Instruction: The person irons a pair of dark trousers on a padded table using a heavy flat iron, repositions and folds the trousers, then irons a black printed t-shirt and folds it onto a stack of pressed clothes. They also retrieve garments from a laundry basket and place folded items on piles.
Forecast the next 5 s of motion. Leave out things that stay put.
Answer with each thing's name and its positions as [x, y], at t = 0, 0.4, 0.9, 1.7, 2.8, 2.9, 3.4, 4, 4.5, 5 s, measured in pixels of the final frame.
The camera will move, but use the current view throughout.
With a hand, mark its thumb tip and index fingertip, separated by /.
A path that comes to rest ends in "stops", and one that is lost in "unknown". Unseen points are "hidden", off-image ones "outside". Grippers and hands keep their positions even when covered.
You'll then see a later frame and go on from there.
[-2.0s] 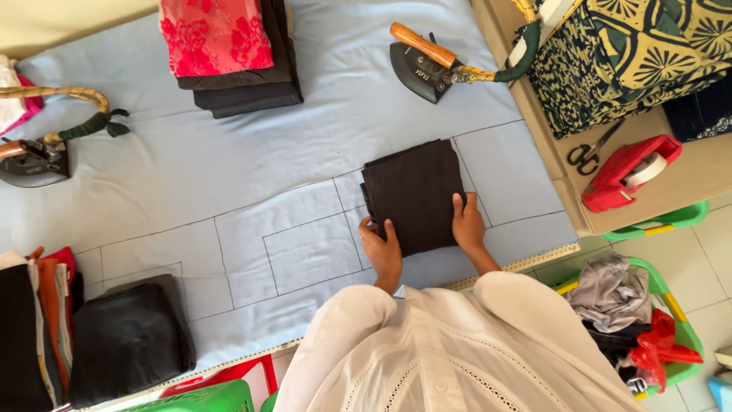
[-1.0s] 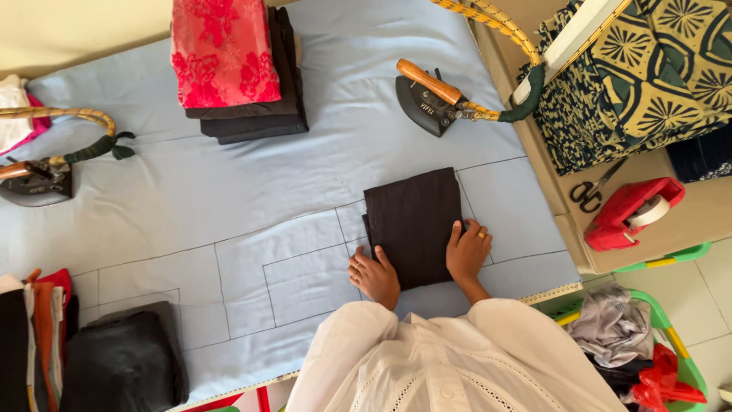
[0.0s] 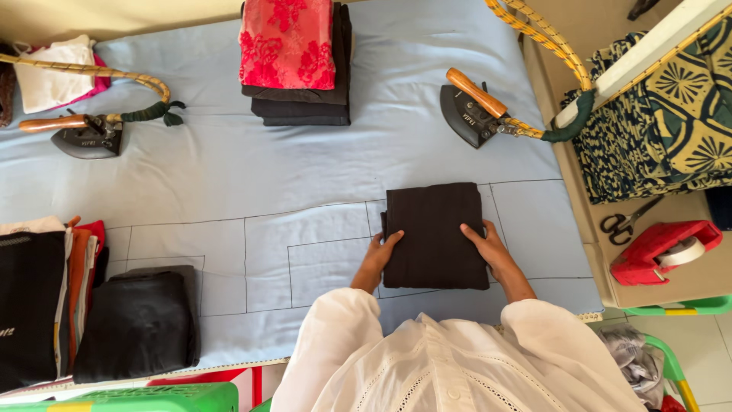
folded black trousers: [435, 236] [398, 203] [378, 194] [392, 222] stops
flat iron with wooden handle: [471, 111] [471, 111] [471, 111] [492, 204] [369, 243] [369, 241] [402, 220] [413, 193] [439, 184] [478, 214]
left hand: [403, 229]/[388, 231] [361, 210]/[357, 202] [358, 229]/[344, 227] [400, 257]/[388, 259] [332, 273]/[324, 268] [334, 272]/[323, 268] [374, 233]/[360, 213] [371, 232]/[354, 212] stops
right hand: [460, 222]/[475, 219] [436, 201]/[446, 182] [452, 140]/[463, 110] [497, 200]/[507, 195] [377, 238]/[380, 228] [378, 235]/[383, 226] [415, 216]/[417, 201] [423, 182]/[428, 171] [447, 166]/[453, 163] [495, 215]/[501, 197]

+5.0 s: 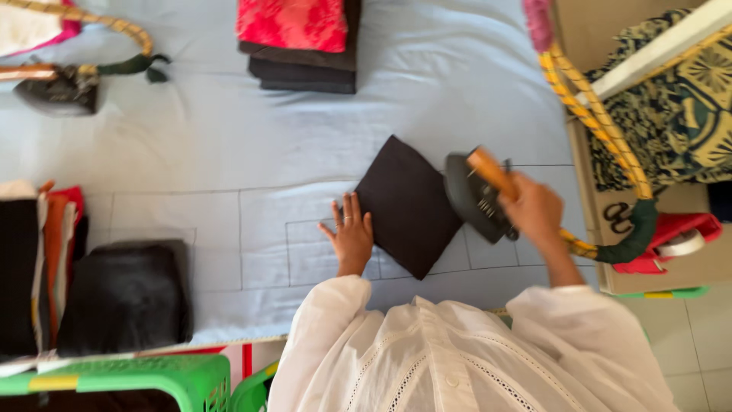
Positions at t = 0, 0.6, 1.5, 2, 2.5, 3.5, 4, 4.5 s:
folded black trousers: [405, 207] [405, 207] [405, 207] [405, 207] [405, 207] [404, 204] [372, 210] [413, 172]
flat iron with wooden handle: [483, 195] [442, 209] [422, 232] [414, 248] [425, 187] [482, 125] stops
folded red floral lace cloth: [293, 23] [293, 23] [293, 23] [293, 23] [293, 23] [293, 23] [293, 23] outside
left hand: [369, 210]/[352, 189] [366, 213]/[350, 191] [358, 199]/[353, 186] [360, 211]/[351, 191] [381, 218]/[361, 193] [384, 227]/[375, 236] [324, 205]/[308, 195] [370, 215]/[360, 193]
right hand: [500, 196]/[507, 178] [458, 213]/[469, 195] [432, 241]/[433, 218] [431, 249]/[430, 227] [443, 182]/[448, 170] [413, 174]/[429, 147] [403, 194]/[418, 191] [328, 5]/[328, 16]

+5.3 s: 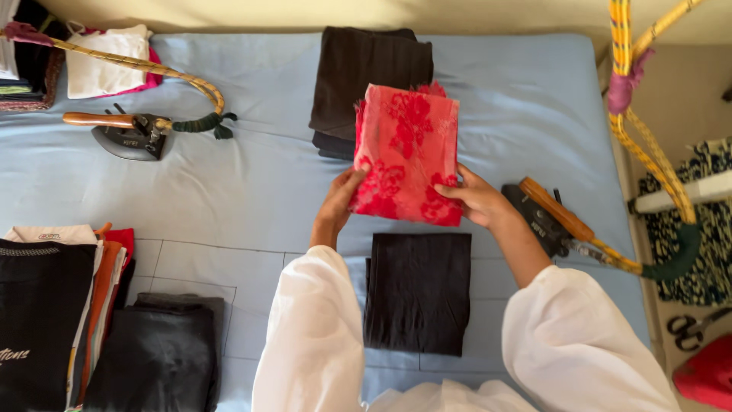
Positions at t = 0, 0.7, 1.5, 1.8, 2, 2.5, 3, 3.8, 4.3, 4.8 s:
folded black trousers: [419, 293] [419, 293] [419, 293] [419, 293] [419, 293] [465, 274] [467, 158] [429, 60] [362, 142] [362, 142]
folded red floral lace cloth: [407, 154] [416, 284] [416, 272] [415, 281] [415, 281] [416, 284] [405, 181] [377, 77] stops
left hand: [366, 164]/[375, 163] [380, 292]/[381, 274] [392, 251]/[384, 226] [392, 257]/[384, 232] [387, 255]/[363, 232] [390, 281]/[365, 273] [352, 191]/[341, 173] [310, 88]/[300, 73] [392, 344]/[374, 316] [408, 400]/[380, 341]
right hand: [435, 185]/[436, 161] [439, 318]/[446, 282] [440, 272]/[445, 247] [443, 281]/[448, 258] [447, 274]/[463, 251] [447, 286]/[452, 272] [449, 194]/[455, 161] [425, 76]/[435, 62] [403, 342]/[401, 302] [423, 404]/[384, 333]

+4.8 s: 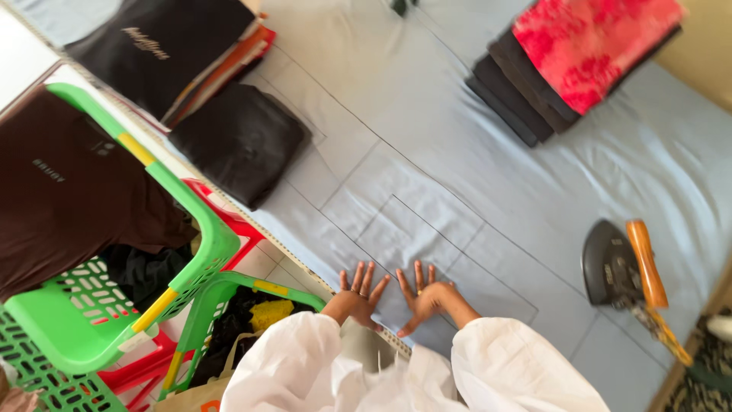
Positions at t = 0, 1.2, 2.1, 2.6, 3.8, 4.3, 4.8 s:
left hand: [382, 334]/[389, 276] [295, 370]/[283, 353] [306, 388]/[294, 381] [316, 363]/[306, 355] outside/[271, 405] [289, 407]/[277, 399] [278, 388]/[268, 376]
right hand: [400, 342]/[400, 272] [442, 332]/[452, 256] [329, 313]/[314, 296] [346, 245]/[343, 218] [251, 358]/[218, 352] [245, 358]/[212, 346] [323, 367]/[320, 361]

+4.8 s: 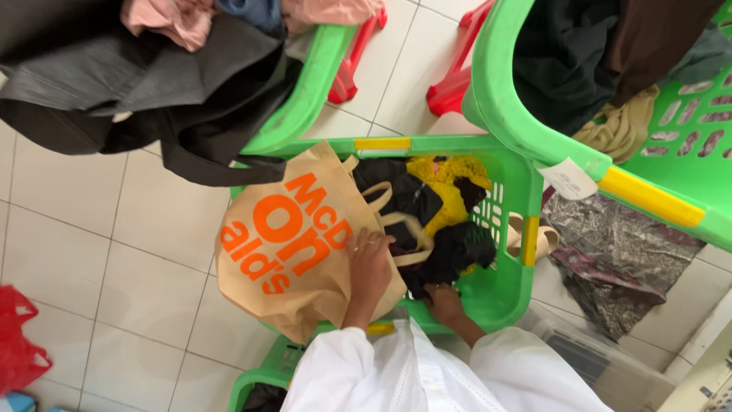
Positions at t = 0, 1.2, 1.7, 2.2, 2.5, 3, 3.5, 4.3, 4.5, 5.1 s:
black shorts with green print: [453, 254] [462, 296] [598, 389] outside outside outside outside outside outside outside
tan McDonald's bag: [300, 243] [317, 267] [317, 267] [317, 267] hidden hidden hidden hidden hidden hidden
left hand: [382, 254]/[391, 237] [444, 316]/[438, 265] [554, 392]/[578, 356] outside outside outside outside outside outside outside
right hand: [417, 294]/[419, 285] [479, 323]/[478, 315] outside/[700, 383] outside outside outside outside outside outside outside

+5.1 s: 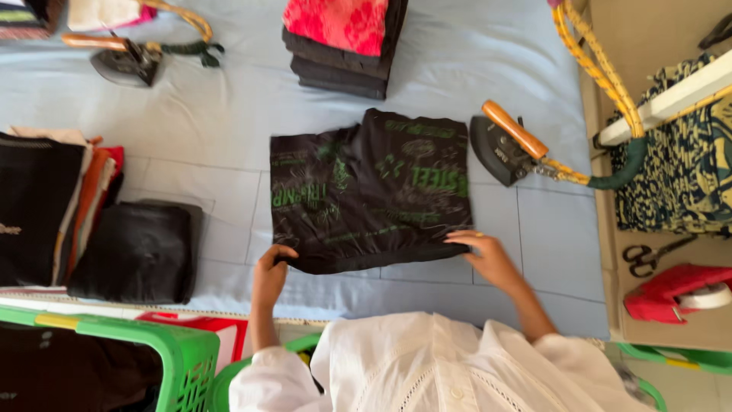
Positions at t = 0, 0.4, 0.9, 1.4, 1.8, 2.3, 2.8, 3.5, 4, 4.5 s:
black shorts with green print: [371, 195] [367, 207] [365, 208] [364, 211] [363, 208] [359, 231] [366, 235] [365, 235] [345, 219] [338, 214]
left hand: [283, 261]/[294, 251] [280, 255]/[284, 254] [363, 258]/[357, 242] [301, 258]/[264, 254] [287, 245]/[287, 250] [240, 252]/[235, 251] [239, 184]/[225, 160] [245, 205]/[242, 192] [231, 175]/[229, 165] [226, 176]/[222, 164]
right hand: [466, 257]/[447, 238] [450, 279]/[443, 266] [463, 212]/[466, 191] [436, 220]/[456, 194] [433, 275]/[461, 253] [472, 294]/[482, 272] [517, 245]/[524, 215] [467, 269]/[480, 237] [453, 254]/[469, 222] [440, 240]/[455, 211]

